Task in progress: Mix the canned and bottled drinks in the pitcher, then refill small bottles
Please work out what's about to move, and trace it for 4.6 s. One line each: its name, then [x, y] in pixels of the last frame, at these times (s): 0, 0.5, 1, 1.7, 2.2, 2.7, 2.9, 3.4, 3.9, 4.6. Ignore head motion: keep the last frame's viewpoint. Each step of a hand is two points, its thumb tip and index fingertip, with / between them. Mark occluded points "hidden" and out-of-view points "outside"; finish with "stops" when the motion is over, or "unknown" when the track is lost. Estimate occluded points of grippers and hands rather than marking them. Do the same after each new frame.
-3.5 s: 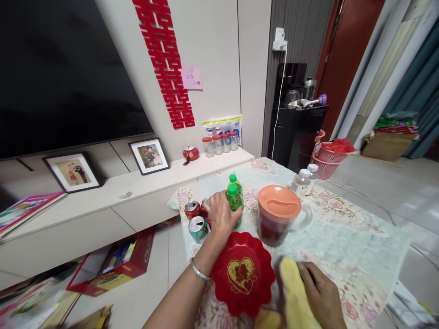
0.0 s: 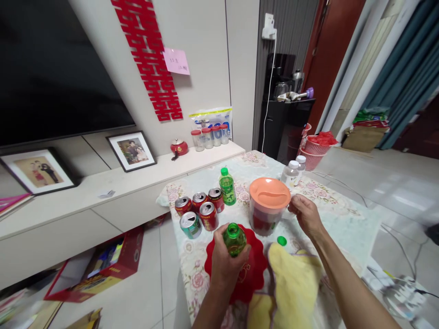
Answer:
clear pitcher with orange lid: [268, 206] [271, 208] [272, 217] [265, 223] [264, 222] [262, 222] [261, 222] [260, 221] stops
right hand: [292, 196]/[294, 207] [294, 194]/[303, 208] [298, 191]/[308, 204] [287, 197]/[305, 208] unknown

